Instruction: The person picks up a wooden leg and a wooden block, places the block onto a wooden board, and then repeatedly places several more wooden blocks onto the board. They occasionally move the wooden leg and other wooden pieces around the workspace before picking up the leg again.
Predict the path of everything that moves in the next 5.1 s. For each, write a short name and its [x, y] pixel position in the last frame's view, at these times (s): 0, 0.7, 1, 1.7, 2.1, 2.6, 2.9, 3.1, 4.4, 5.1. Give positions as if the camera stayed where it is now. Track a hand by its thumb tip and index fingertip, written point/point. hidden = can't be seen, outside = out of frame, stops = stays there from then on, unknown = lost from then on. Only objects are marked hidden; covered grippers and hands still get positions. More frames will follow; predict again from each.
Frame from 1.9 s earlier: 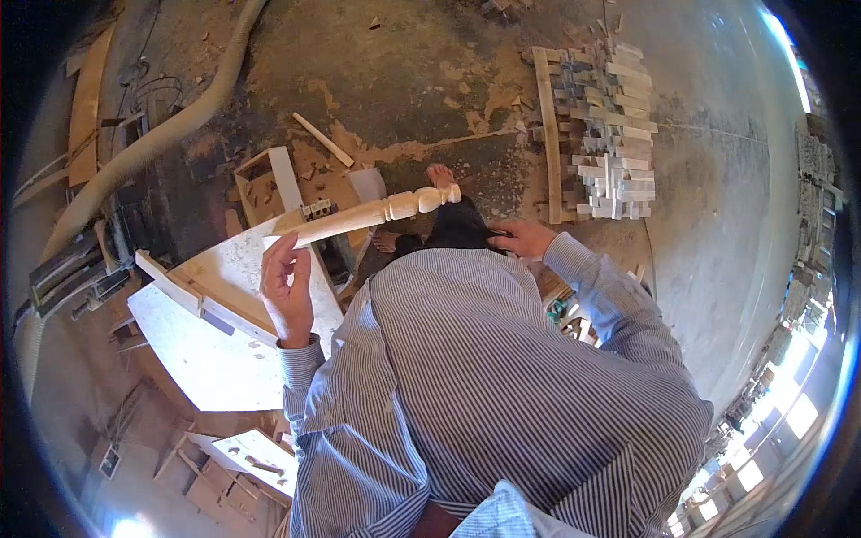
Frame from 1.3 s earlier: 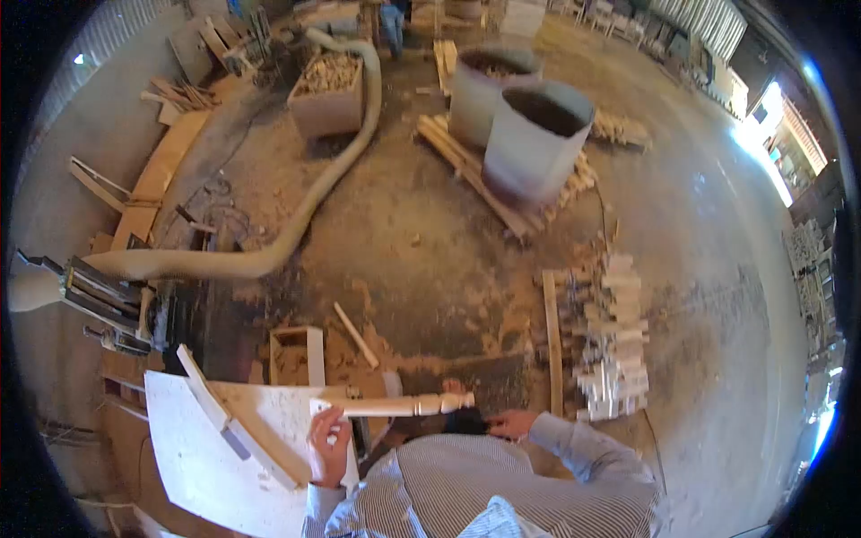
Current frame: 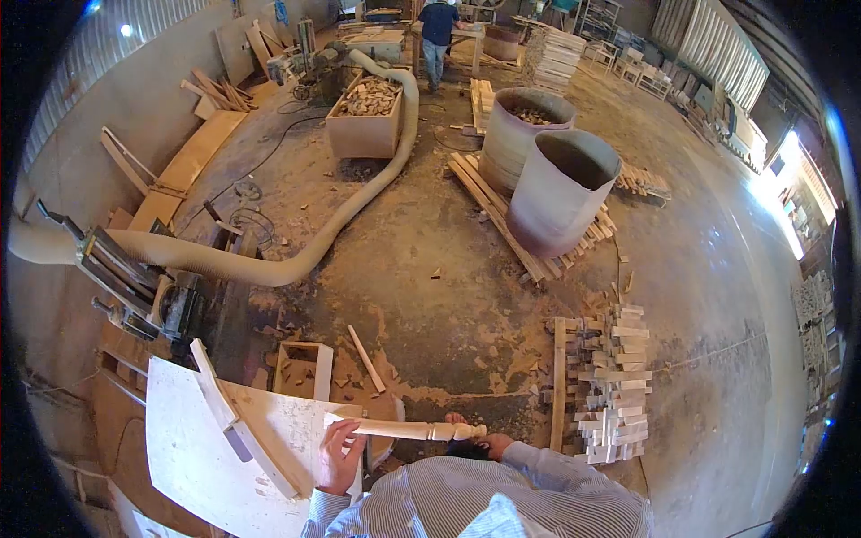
turned wooden leg: [406, 430] [401, 432] [401, 432] [399, 426] [394, 428] [395, 428] [367, 425] [349, 424] [292, 417] [313, 419]
thin flat wooden block: [219, 399] [219, 399] [219, 399] [198, 394] [214, 393] [210, 383] [196, 379] [185, 376] [168, 366] [174, 376]
left hand: [364, 439]/[358, 426] [286, 450]/[277, 443] [219, 436]/[215, 438] [208, 419]/[200, 417] [223, 414]/[219, 417] [216, 400]/[214, 404] [197, 390]/[198, 394] [187, 388]/[188, 392] [158, 384]/[162, 379] [171, 378]/[175, 383]
right hand: [483, 454]/[473, 442] [508, 436]/[502, 427] [457, 398]/[457, 386] [398, 443]/[413, 421] [395, 444]/[406, 420] [394, 442]/[406, 424] [366, 440]/[377, 419] [348, 439]/[359, 417] [294, 435]/[311, 416] [310, 435]/[329, 417]

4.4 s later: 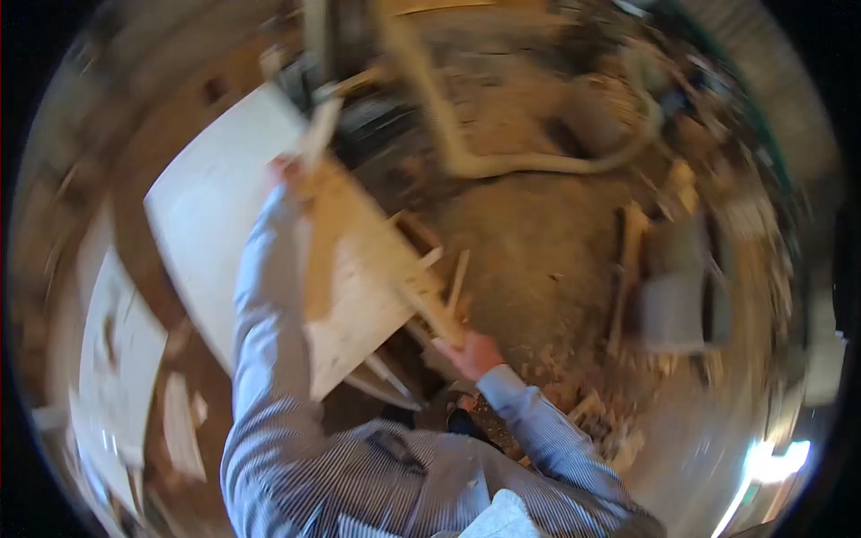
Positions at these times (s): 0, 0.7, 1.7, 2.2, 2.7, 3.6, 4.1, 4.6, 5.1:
turned wooden leg: [447, 327] [470, 347] [539, 419] [542, 423] [526, 417] [541, 423] [524, 412] [522, 406] [532, 419]
thin flat wooden block: [304, 145] [309, 163] [365, 233] [365, 233] [365, 233] [365, 233] [365, 233] [365, 233] hidden
left hand: [279, 154]/[288, 153] [311, 165]/[307, 172] [552, 377]/[545, 363] [552, 387]/[547, 376] [541, 379]/[536, 368] [551, 383]/[547, 374] [411, 345]/[395, 331] [357, 264]/[346, 253] [542, 367]/[535, 353]
right hand: [438, 348]/[459, 338] [461, 363]/[476, 352] [533, 469]/[530, 452] [496, 416]/[499, 413] [515, 481]/[514, 464] [559, 472]/[561, 461] [520, 433]/[531, 403] [517, 423]/[529, 410] [528, 439]/[541, 425]

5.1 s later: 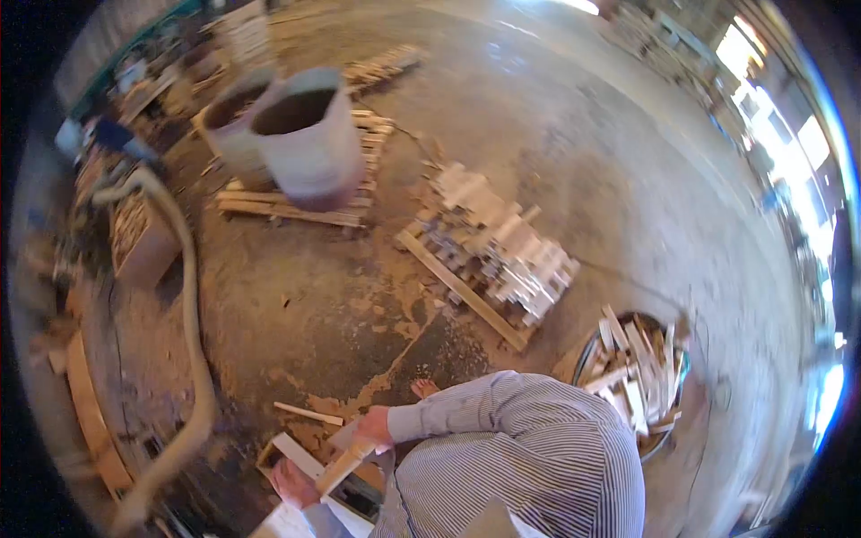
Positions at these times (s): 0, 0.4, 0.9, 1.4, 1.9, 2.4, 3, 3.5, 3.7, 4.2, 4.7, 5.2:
turned wooden leg: [343, 465] [361, 448] [362, 432] [371, 431] [341, 464] [323, 488] [333, 470] [329, 477] [328, 489] [336, 474] [342, 467] [342, 468]
left hand: [291, 462]/[284, 462] [300, 446]/[294, 451] [314, 398]/[307, 404] [300, 414]/[295, 422] [289, 460]/[289, 467] [278, 474]/[273, 473] outside outside outside [281, 466]/[276, 465] [278, 456]/[278, 456] [278, 466]/[282, 466]
right hand: [374, 452]/[359, 439] [389, 431]/[384, 423] [373, 427]/[375, 422] [380, 428]/[378, 425] [395, 437]/[384, 424] [347, 491]/[330, 473] [343, 483]/[331, 460] [341, 484]/[331, 469] [344, 493]/[337, 480] [360, 473]/[346, 455] [370, 465]/[355, 448] [371, 466]/[360, 450]

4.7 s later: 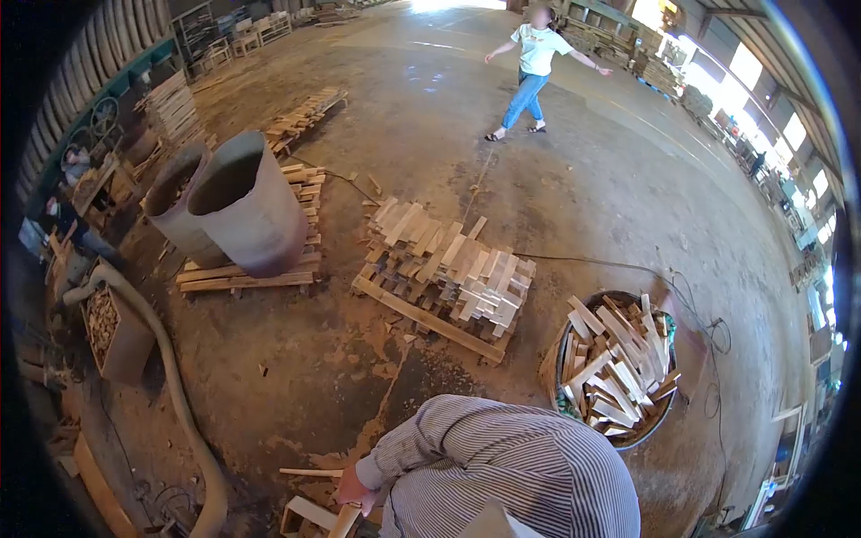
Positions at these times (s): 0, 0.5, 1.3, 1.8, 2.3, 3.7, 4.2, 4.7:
left hand: [286, 521]/[287, 520] [289, 530]/[294, 529] stops

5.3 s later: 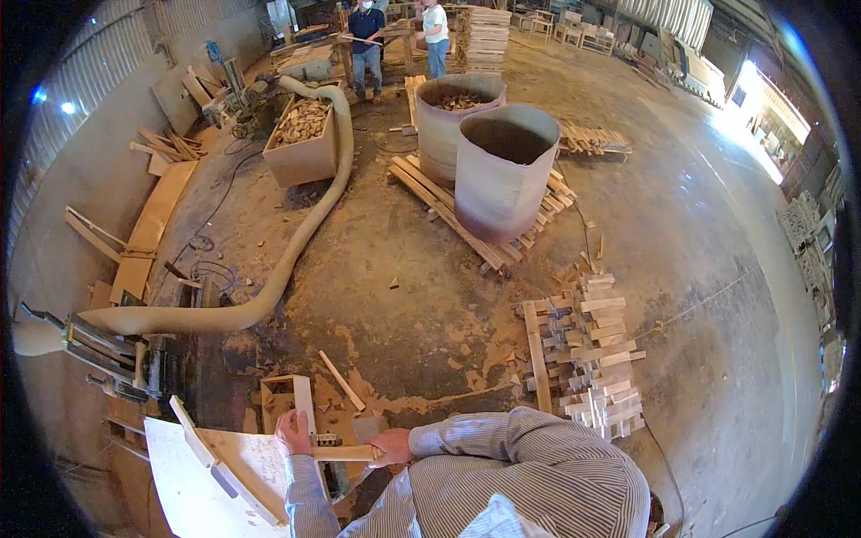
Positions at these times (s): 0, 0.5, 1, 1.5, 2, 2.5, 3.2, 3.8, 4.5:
turned wooden leg: [346, 453] [346, 453] [346, 454] [347, 453] [346, 453] [346, 454] [346, 453] [348, 453] [328, 460]
left hand: [302, 414]/[295, 413] [302, 415]/[296, 414] [301, 413]/[296, 413] [301, 414]/[296, 413] [301, 414]/[295, 413] [302, 415]/[295, 414] [302, 414]/[295, 413] [303, 415]/[296, 414] [271, 434]/[263, 427]

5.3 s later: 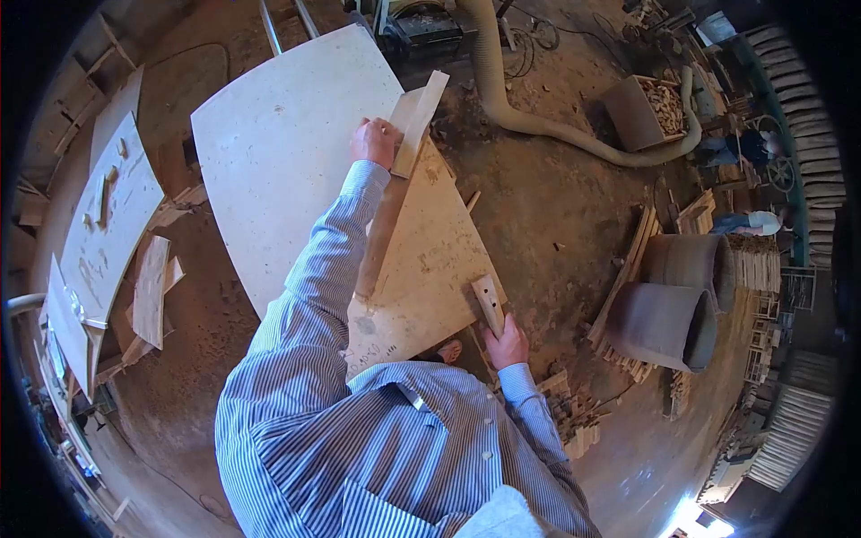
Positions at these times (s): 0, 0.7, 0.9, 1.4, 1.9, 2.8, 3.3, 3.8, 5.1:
turned wooden leg: [499, 327] [497, 323] [494, 320] [477, 276] [458, 228] [463, 242] [485, 292] [493, 310] [450, 211]
thin flat wooden block: [402, 113] [410, 104] [408, 97] [385, 66] [369, 40] [371, 49] [389, 70] [401, 91] [362, 32]
left hand: [394, 131]/[389, 131] [401, 113]/[395, 113] [399, 107]/[392, 107] [381, 72]/[375, 73] [367, 45]/[363, 46] [370, 53]/[364, 53] [385, 79]/[377, 71] [396, 97]/[387, 101] [363, 30]/[355, 34]
right hand: [484, 327]/[504, 313] [483, 323]/[500, 313] [481, 320]/[499, 307] [463, 275]/[480, 266] [442, 228]/[463, 223] [447, 239]/[469, 233] [470, 288]/[489, 280] [477, 307]/[496, 300] [432, 208]/[453, 208]

